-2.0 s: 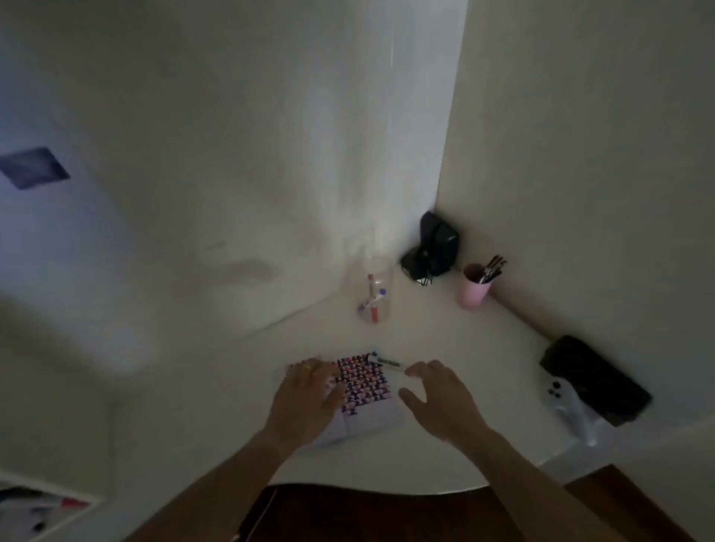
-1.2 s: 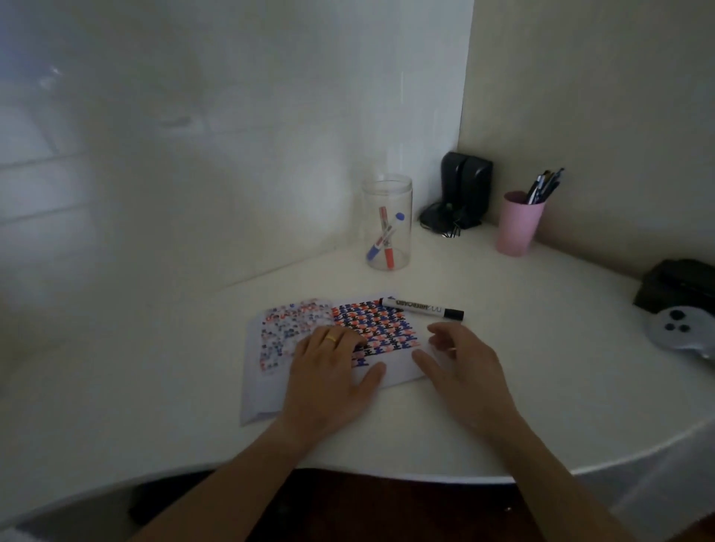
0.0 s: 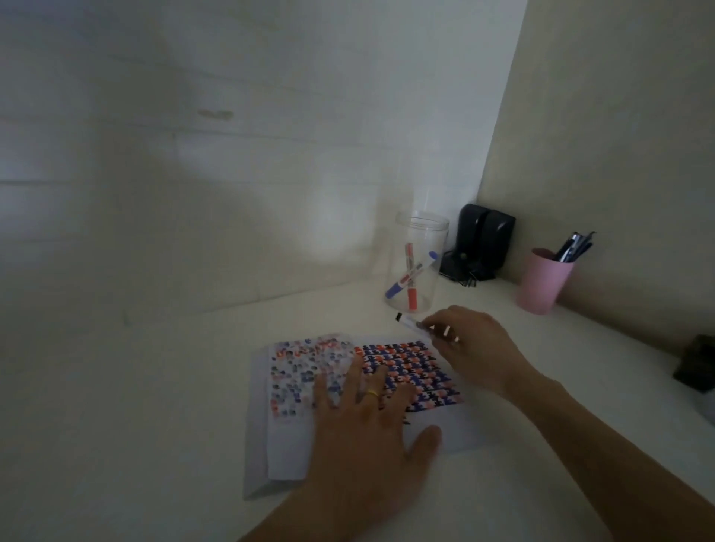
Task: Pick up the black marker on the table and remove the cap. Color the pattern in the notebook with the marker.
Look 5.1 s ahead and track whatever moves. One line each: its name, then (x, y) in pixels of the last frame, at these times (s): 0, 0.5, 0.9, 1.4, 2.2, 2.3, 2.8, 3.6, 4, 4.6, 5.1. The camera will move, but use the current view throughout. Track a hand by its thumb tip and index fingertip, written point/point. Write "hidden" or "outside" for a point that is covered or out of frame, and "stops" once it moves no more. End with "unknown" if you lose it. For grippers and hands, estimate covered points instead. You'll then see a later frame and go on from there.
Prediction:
black whiteboard marker: (428, 330) (400, 338) (427, 326) (433, 326) (459, 317) (464, 320) (465, 330) (467, 384) stops
black marker cap: (461, 365) (426, 361) (398, 357) (384, 335) (362, 312) (355, 299) (377, 365) (375, 371) stops
left hand: (439, 424)/(411, 373) (387, 323)/(375, 332) (391, 336)/(390, 329) (398, 336)/(388, 333) (362, 293)/(356, 335) (354, 291)/(352, 333) (391, 369)/(392, 358) (395, 373)/(390, 368) stops
right hand: (434, 336)/(422, 322) (407, 337)/(397, 343) (420, 324)/(416, 338) (419, 326)/(403, 337) (444, 307)/(444, 328) (452, 307)/(450, 326) (431, 344)/(426, 339) (422, 400)/(425, 399) (425, 399)/(427, 399) (424, 398)/(427, 399) (426, 400)/(430, 404)

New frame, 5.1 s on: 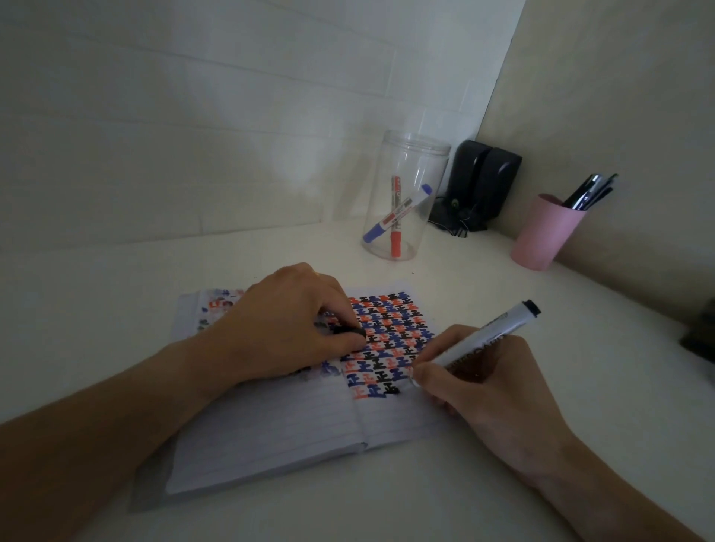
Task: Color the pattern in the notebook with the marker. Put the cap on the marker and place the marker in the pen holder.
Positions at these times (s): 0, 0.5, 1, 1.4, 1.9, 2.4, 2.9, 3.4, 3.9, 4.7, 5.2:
black whiteboard marker: (469, 345) (483, 266) (438, 272) (410, 275) (395, 274) (391, 315) (434, 308) (434, 318) (422, 233) (415, 194) (405, 211)
black marker cap: (349, 331) (348, 329) (336, 278) (326, 275) (335, 264) (377, 249) (419, 254) (416, 267) (451, 178) (418, 169) (404, 182)
left hand: (372, 336)/(370, 326) (372, 333)/(367, 324) (337, 281)/(346, 275) (316, 276)/(333, 265) (330, 266)/(345, 248) (347, 271)/(366, 228) (336, 257)/(355, 227) (341, 270)/(359, 250) (358, 302)/(349, 310) (354, 303)/(349, 308) (356, 311)/(348, 306)
right hand: (412, 368)/(418, 373) (438, 272)/(437, 271) (431, 262)/(422, 263) (421, 269)/(412, 263) (413, 274)/(399, 266) (386, 309)/(389, 212) (415, 273)/(419, 227) (406, 278)/(410, 239) (444, 198)/(453, 159) (427, 127)/(422, 133) (433, 284)/(426, 281)

